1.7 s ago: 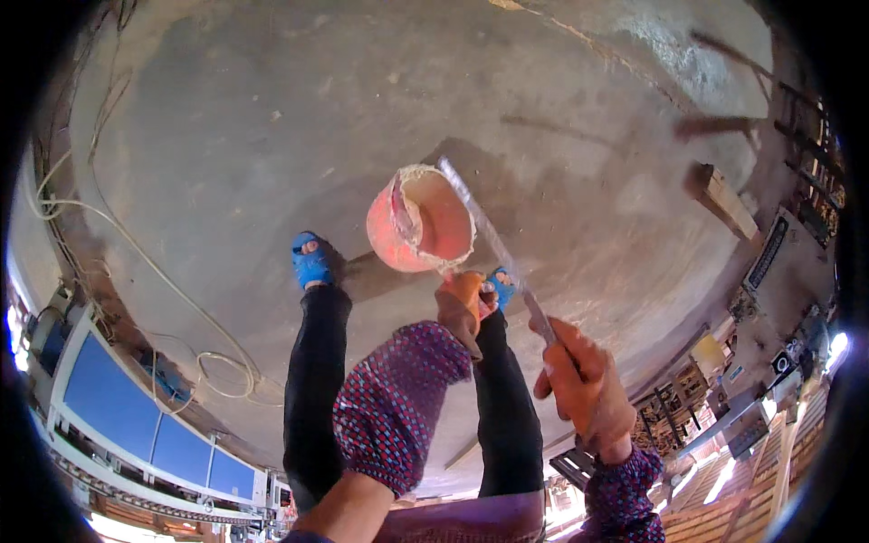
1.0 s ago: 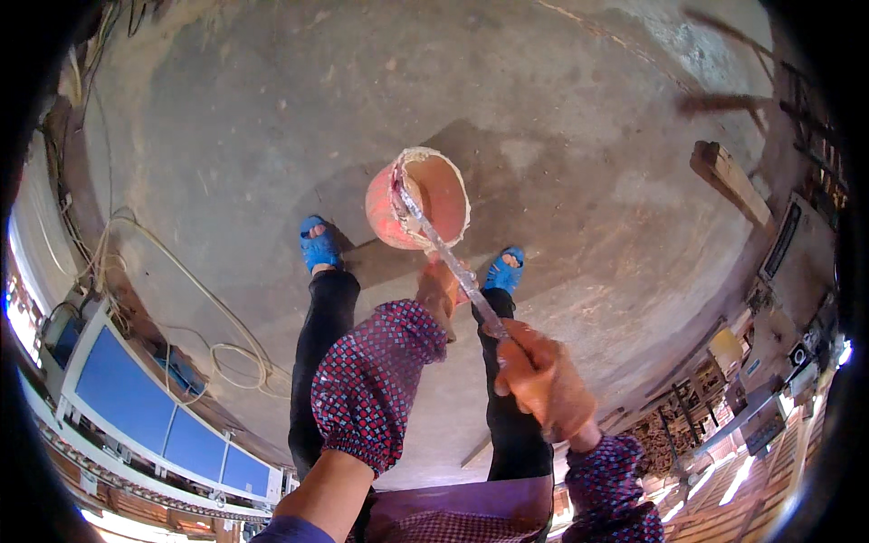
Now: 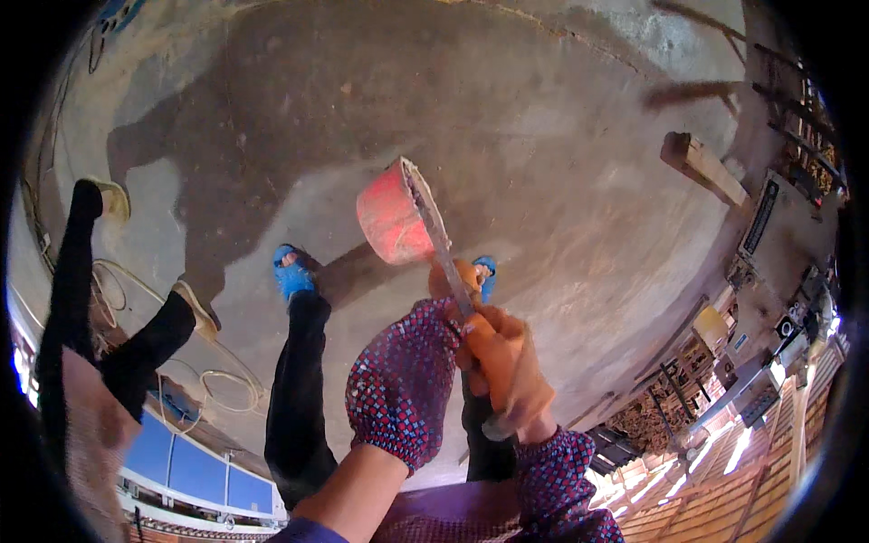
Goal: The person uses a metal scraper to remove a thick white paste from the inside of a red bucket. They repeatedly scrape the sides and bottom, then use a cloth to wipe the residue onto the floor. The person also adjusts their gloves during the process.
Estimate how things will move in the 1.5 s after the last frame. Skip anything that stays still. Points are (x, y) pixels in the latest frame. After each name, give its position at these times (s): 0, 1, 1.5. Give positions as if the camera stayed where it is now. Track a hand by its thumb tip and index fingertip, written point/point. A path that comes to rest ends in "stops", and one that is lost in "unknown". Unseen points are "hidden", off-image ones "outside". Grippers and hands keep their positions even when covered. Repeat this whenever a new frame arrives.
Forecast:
red bucket with handle: (399, 213) (402, 210) (332, 173)
long metal scraper: (440, 244) (458, 218) (342, 150)
left hand: (453, 354)/(459, 323) (445, 270)/(440, 279) (391, 173)/(386, 175)
right hand: (475, 320)/(454, 321) (521, 305)/(510, 265) (391, 126)/(376, 119)

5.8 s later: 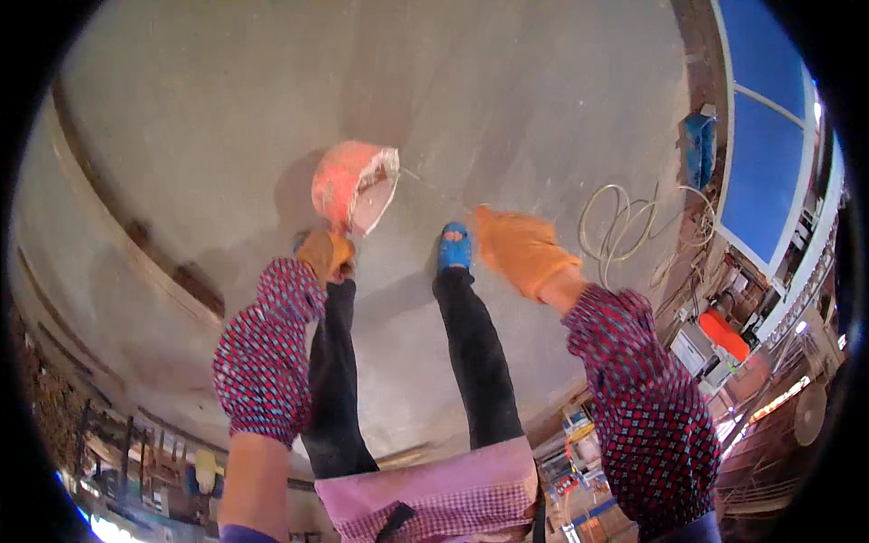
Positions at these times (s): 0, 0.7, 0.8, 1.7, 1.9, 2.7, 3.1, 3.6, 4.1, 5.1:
red bucket with handle: (356, 187) (340, 178) (338, 179) (328, 176) (332, 185) (327, 178) (322, 184) (337, 181) (339, 186) (333, 196)
long metal scraper: (437, 190) (438, 165) (432, 167) (419, 152) (406, 148) (426, 151) (403, 158) (389, 121) (414, 160) (405, 159)
left hand: (348, 274)/(348, 266) (297, 228)/(293, 231) (293, 220)/(287, 219) (246, 212)/(252, 200) (263, 212)/(261, 204) (262, 220)/(262, 205) (239, 213)/(238, 205) (271, 208)/(271, 197) (270, 199)/(271, 186) (264, 199)/(262, 186)
right hand: (495, 239)/(493, 229) (512, 217)/(503, 186) (518, 215)/(505, 184) (525, 180)/(502, 154) (516, 164)/(494, 144) (543, 177)/(517, 156) (508, 172)/(483, 153) (493, 99)/(466, 92) (524, 178)/(493, 156) (517, 172)/(486, 160)

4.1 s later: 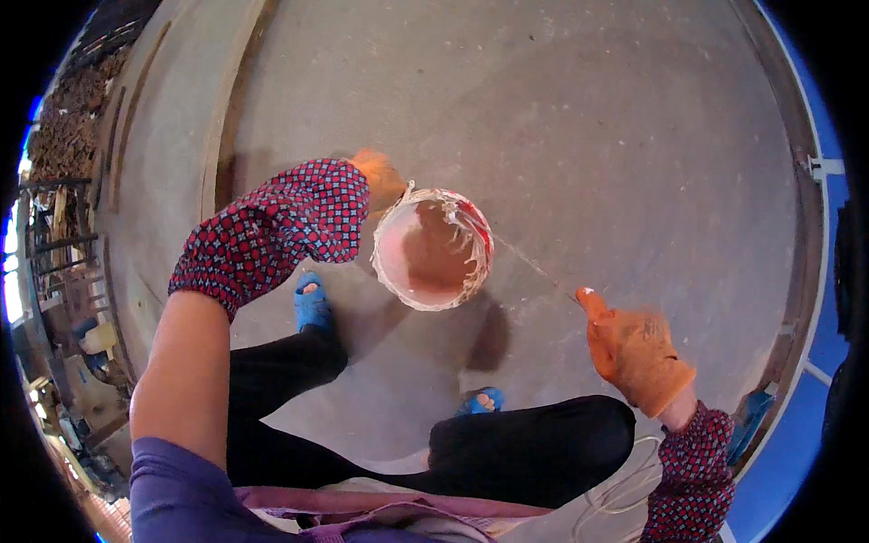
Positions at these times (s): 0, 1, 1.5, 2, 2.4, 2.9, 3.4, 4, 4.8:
red bucket with handle: (432, 248) (421, 251) (436, 249) (438, 252) (452, 246) (436, 255) (449, 253) (474, 250) (477, 198)
long metal scraper: (525, 259) (510, 260) (525, 243) (527, 232) (536, 223) (553, 228) (520, 193) (527, 243) (532, 276)
left hand: (374, 206)/(383, 199) (371, 199)/(377, 191) (373, 206)/(382, 198) (371, 216)/(378, 211) (394, 210)/(396, 203) (389, 212)/(389, 203) (379, 226)/(385, 215) (407, 282)/(414, 270) (437, 266)/(437, 237)
right hand: (605, 333)/(591, 297) (591, 334)/(577, 304) (611, 294)/(592, 264) (612, 279)/(610, 271) (618, 259)/(627, 258) (642, 237)/(641, 232) (639, 201)/(633, 195) (620, 291)/(608, 268) (602, 389)/(610, 349)

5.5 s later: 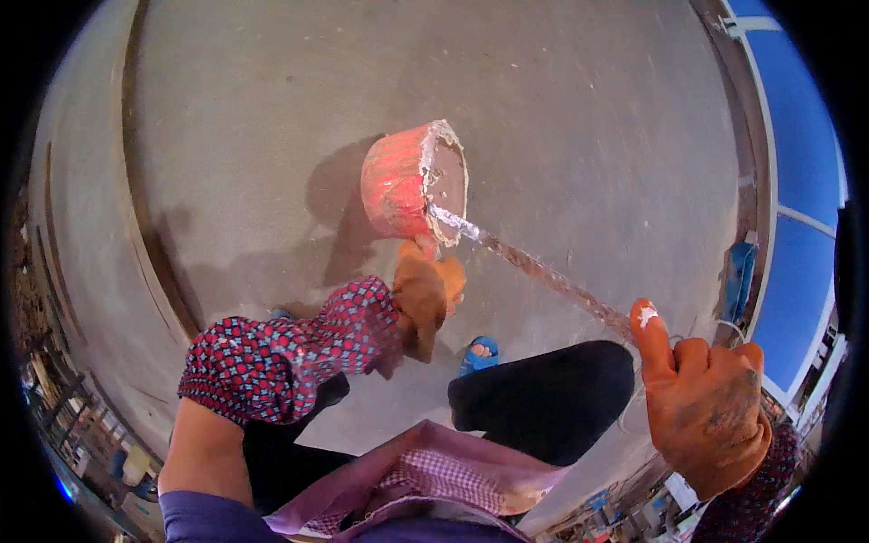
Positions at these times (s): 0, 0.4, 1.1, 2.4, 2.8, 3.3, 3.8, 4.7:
red bucket with handle: (414, 183) (476, 172) (479, 198) (417, 193) (435, 158) (421, 179) (437, 198) (465, 219)
long metal scraper: (530, 266) (586, 253) (506, 280) (449, 247) (425, 271) (436, 249) (371, 292) (467, 295)
left hand: (456, 263)/(450, 263) (496, 272)/(490, 270) (409, 265)/(398, 259) (355, 261)/(354, 265) (381, 258)/(377, 252) (395, 286)/(391, 277) (407, 280)/(397, 278) (405, 295)/(400, 292)
right hand: (660, 366)/(656, 322) (648, 373)/(643, 319) (558, 342)/(555, 307) (522, 326)/(503, 284) (483, 354)/(477, 312) (504, 326)/(489, 286) (335, 414)/(373, 366) (535, 396)/(520, 364)

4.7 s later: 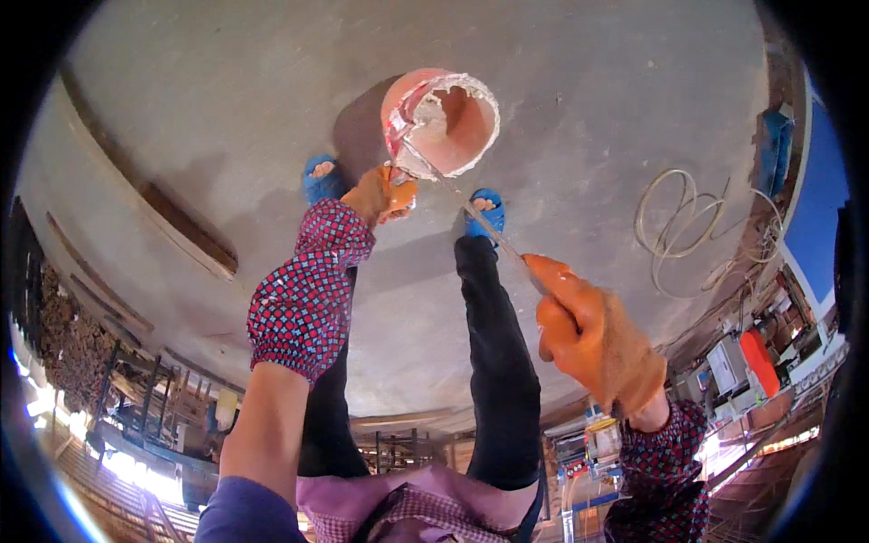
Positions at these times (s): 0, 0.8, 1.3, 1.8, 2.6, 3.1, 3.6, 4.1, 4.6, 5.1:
red bucket with handle: (439, 125) (446, 124) (443, 125) (454, 124) (468, 146) stops
long metal scraper: (464, 204) (474, 195) (424, 196) (442, 206) (447, 365) (447, 365) (447, 365) (447, 365) (447, 365) hidden
left hand: (418, 189)/(414, 185) (411, 188)/(403, 178) (422, 178)/(429, 182) (435, 167)/(443, 175) (418, 143)/(399, 126) (449, 121)/(432, 101) (447, 140)/(432, 116) (470, 142)/(458, 107) (326, 3)/outside (310, 1)/(334, 3)
right hand: (551, 309)/(535, 271) (566, 272)/(551, 277) (453, 301)/(460, 269) (461, 276)/(458, 255) (407, 73)/(459, 37) outside (223, 35)/(213, 37) outside (594, 33)/outside (482, 424)/(449, 367)

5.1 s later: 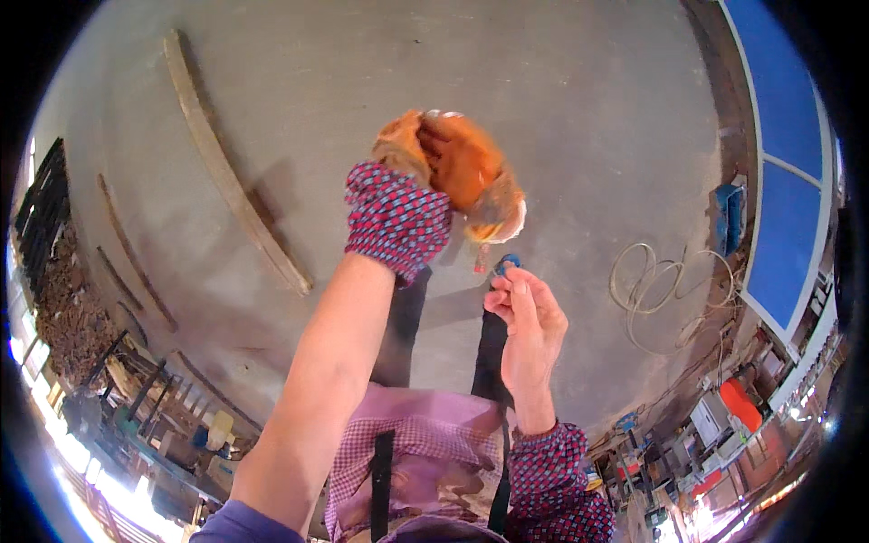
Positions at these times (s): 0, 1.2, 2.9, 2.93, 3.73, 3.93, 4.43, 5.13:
left hand: (433, 125)/(439, 127) (429, 179)/(415, 165) (365, 207)/(393, 205) (366, 209)/(395, 206) (454, 273)/(452, 235) (489, 277)/(487, 242) (478, 277)/(482, 260) (504, 310)/(510, 298)
right hand: (514, 283)/(501, 268) (359, 424)/(357, 335) (526, 289)/(491, 266) (523, 293)/(490, 272) (529, 278)/(511, 276) (537, 281)/(502, 258) (533, 272)/(497, 254) (534, 258)/(528, 242)

